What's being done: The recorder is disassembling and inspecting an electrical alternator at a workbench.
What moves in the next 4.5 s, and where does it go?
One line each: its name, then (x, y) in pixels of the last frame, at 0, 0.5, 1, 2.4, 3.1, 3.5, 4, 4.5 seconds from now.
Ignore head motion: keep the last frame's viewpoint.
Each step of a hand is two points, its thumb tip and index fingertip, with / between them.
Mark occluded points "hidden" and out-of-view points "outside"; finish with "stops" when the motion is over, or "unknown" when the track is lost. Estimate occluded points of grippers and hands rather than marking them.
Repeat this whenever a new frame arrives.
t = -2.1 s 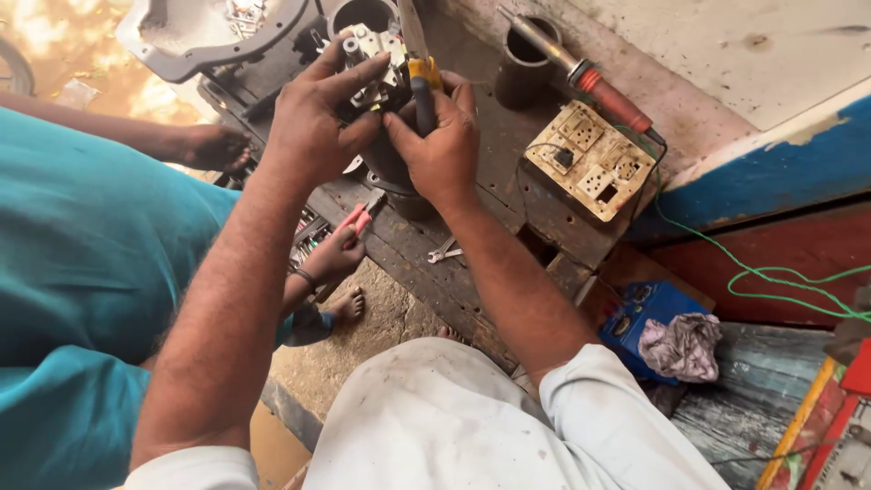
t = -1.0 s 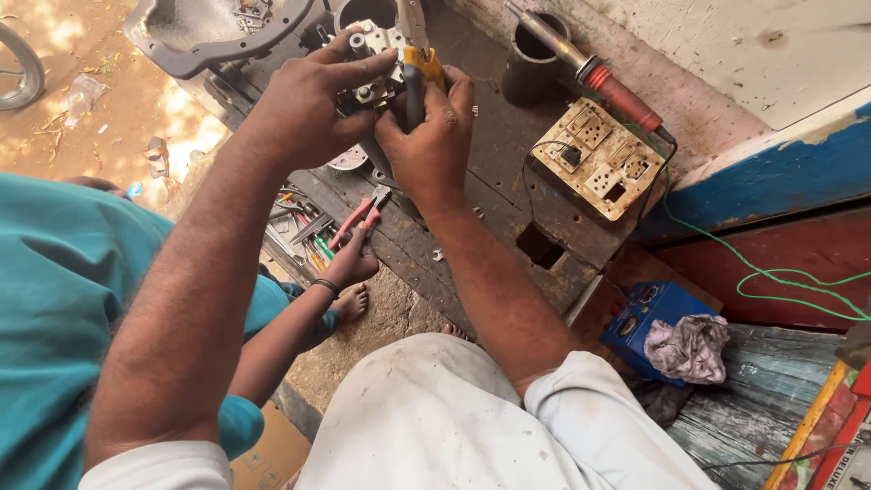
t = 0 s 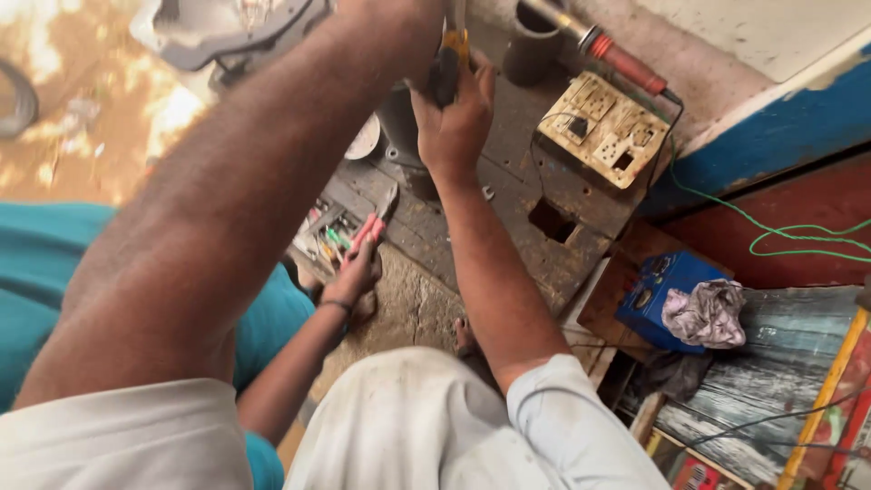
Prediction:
yellow-handled long-nose pliers: (455, 45) (454, 43) (454, 42) (446, 119) (442, 125) (443, 124) (496, 162) (528, 205)
black cylindrical alternator with metal brush plate: (406, 120) (408, 122) (405, 119) (436, 117) (440, 122) (442, 122) (430, 112) hidden
left hand: (355, 253)/(349, 254) (343, 248)/(345, 260) (335, 252)/(336, 253) (333, 260)/(328, 260) (337, 260)/(335, 253) (342, 269)/(336, 260) (381, 170)/(384, 158) unknown
right hand: (405, 73)/(435, 49) (395, 71)/(430, 63) (404, 77)/(431, 66) (457, 166)/(478, 158) (443, 180)/(471, 178) (457, 179)/(471, 183) (496, 206)/(509, 204) (529, 243)/(528, 232)

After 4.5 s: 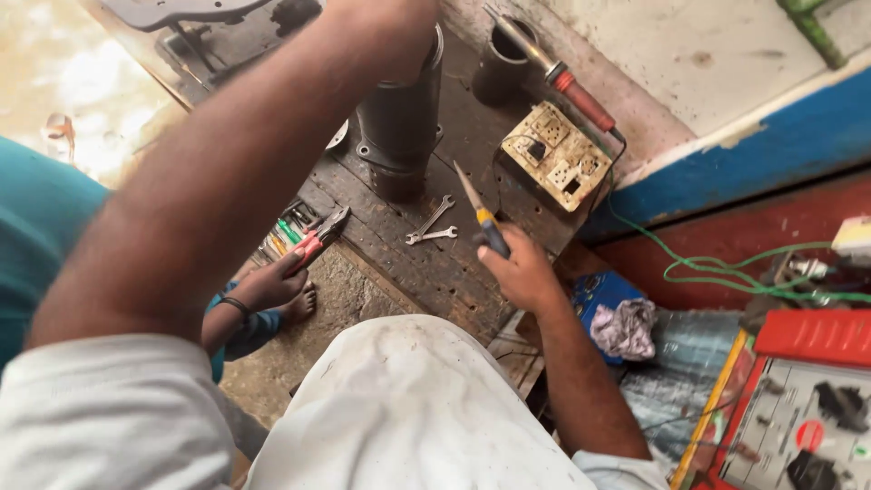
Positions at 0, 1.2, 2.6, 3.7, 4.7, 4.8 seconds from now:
yellow-handled long-nose pliers: (485, 218) (388, 167) (390, 141) (388, 146) (403, 53) (403, 56)
black cylindrical alternator with metal brush plate: hidden (340, 87) (325, 77) (334, 89) (354, 117) (356, 118)
right hand: (482, 253)/(482, 243) (426, 194)/(396, 213) (418, 162)/(411, 186) (418, 173)/(400, 193) (379, 94)/(379, 85) (378, 97)/(378, 88)

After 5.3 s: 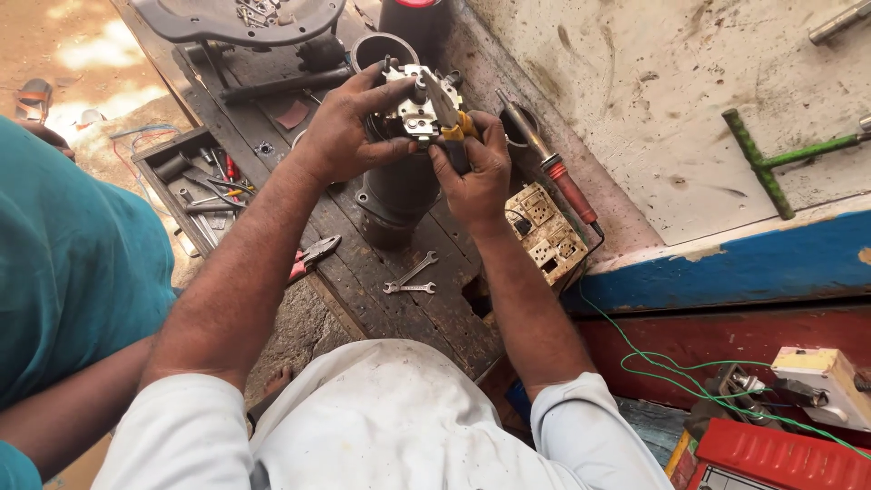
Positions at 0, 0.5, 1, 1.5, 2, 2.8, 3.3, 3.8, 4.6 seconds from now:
yellow-handled long-nose pliers: (455, 128) (459, 124) (460, 123) (477, 208) (451, 229) (436, 216) (440, 213) (441, 213) (468, 217)
left hand: (414, 153)/(414, 78) (416, 152)/(416, 82) (413, 151)/(417, 81) (403, 139)/(420, 69) (424, 172)/(453, 76) (418, 164)/(450, 104) (424, 165)/(451, 105) (426, 164)/(454, 105) (428, 172)/(449, 104)
right hand: (430, 149)/(435, 139) (431, 145)/(444, 134) (430, 151)/(437, 140) (460, 233)/(467, 218) (452, 262)/(438, 255) (461, 235)/(435, 251) (445, 234)/(435, 255) (436, 236)/(432, 258) (453, 255)/(465, 252)

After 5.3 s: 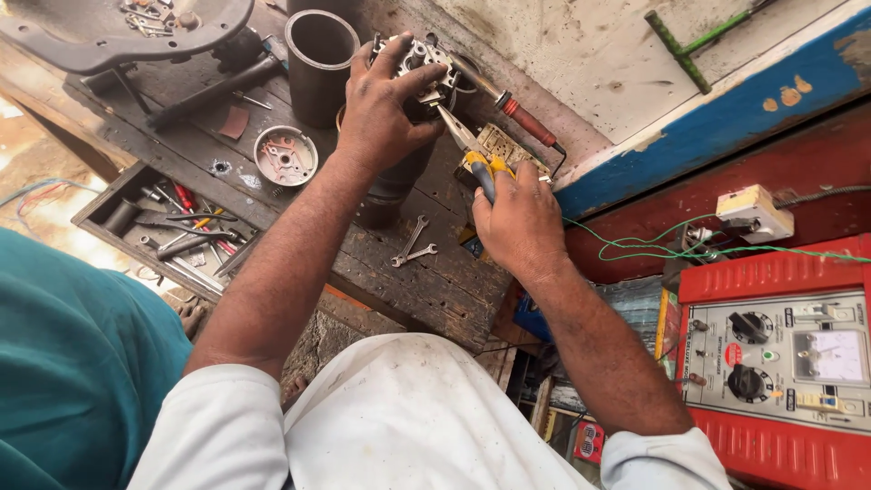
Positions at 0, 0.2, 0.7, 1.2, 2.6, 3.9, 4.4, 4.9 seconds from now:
yellow-handled long-nose pliers: (478, 159) (468, 158) (465, 158) (492, 228) (428, 233) (448, 237) (455, 248) (493, 252)
left hand: (439, 129)/(442, 73) (440, 127)/(442, 73) (443, 123)/(447, 70) (433, 141)/(421, 90) (388, 198)/(414, 205) (451, 206)/(454, 221) (452, 225)/(443, 222) (424, 175)/(404, 124)
right hand: (477, 195)/(499, 188) (469, 192)/(489, 198) (463, 193)/(483, 209) (484, 252)/(483, 262) (593, 251)/(561, 193) (465, 252)/(460, 249) (454, 286)/(451, 227) (498, 271)/(486, 250)

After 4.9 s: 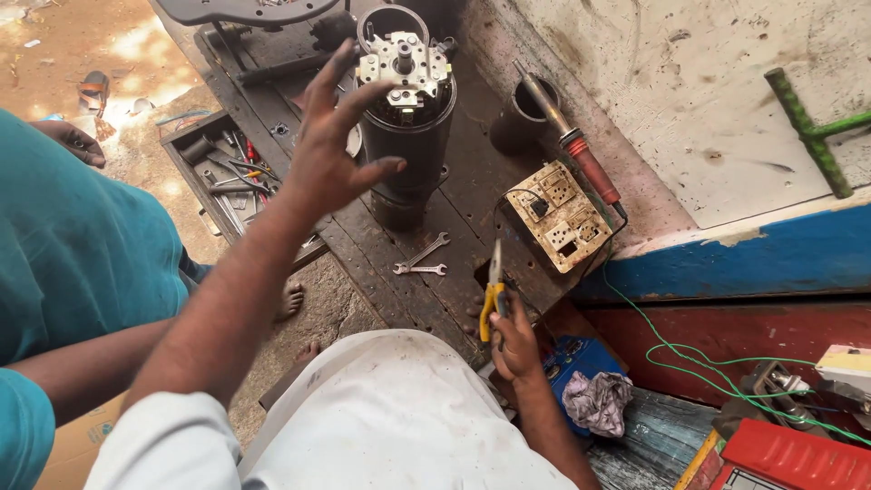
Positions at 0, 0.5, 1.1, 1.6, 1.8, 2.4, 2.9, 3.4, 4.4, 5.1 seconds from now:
yellow-handled long-nose pliers: (494, 291) (472, 288) (451, 276) (458, 288) (494, 251) (458, 30) (390, 58) (408, 66) (468, 131) (469, 138)
black cylindrical alternator with metal brush plate: (406, 140) (401, 139) (406, 126) (416, 123) (416, 123) (395, 128) (383, 144) (379, 143) (389, 103) (392, 98)
left hand: (406, 163)/(390, 90) (409, 149)/(417, 92) (420, 146)/(433, 84) (399, 170)/(342, 67) (401, 181)/(350, 112) (360, 168)/(370, 159) (426, 196)/(365, 176) (435, 186)/(339, 179) (386, 151)/(367, 89) (394, 153)/(349, 73)
right hand: (489, 315)/(488, 286) (465, 308)/(472, 278) (433, 295)/(438, 304) (442, 304)/(442, 315) (474, 270)/(476, 261) (463, 38)/(447, 38) (395, 88)/(395, 86) (413, 98)/(414, 101) (443, 156)/(448, 149) (446, 158)/(451, 153)

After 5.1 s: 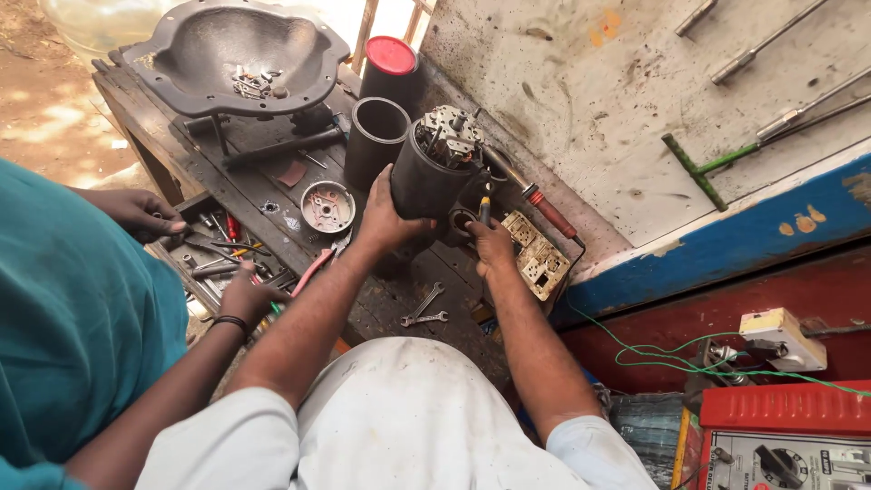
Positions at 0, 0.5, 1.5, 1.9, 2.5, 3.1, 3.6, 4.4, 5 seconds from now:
yellow-handled long-nose pliers: (485, 203) (492, 203) (493, 192) (500, 183) (537, 248) (532, 269) (526, 214) (482, 169) (475, 169)
small metal coil spring: hidden hidden hidden (327, 188) (324, 217) (493, 287) (484, 230) (453, 187) (449, 184)
left hand: (433, 227)/(384, 164) (416, 238)/(385, 169) (425, 251)/(376, 191) (427, 293)/(416, 267) (337, 225)/(322, 208) (490, 276)/(483, 278) (430, 218)/(427, 203) (433, 171)/(442, 119) (433, 199)/(444, 124)
right hand: (468, 223)/(469, 218) (469, 227)/(474, 228) (475, 218)/(476, 215) (484, 210)/(486, 206) (511, 270)/(516, 268) (489, 301)/(494, 290) (486, 243)/(490, 238) (457, 200)/(463, 198) (451, 199)/(458, 194)

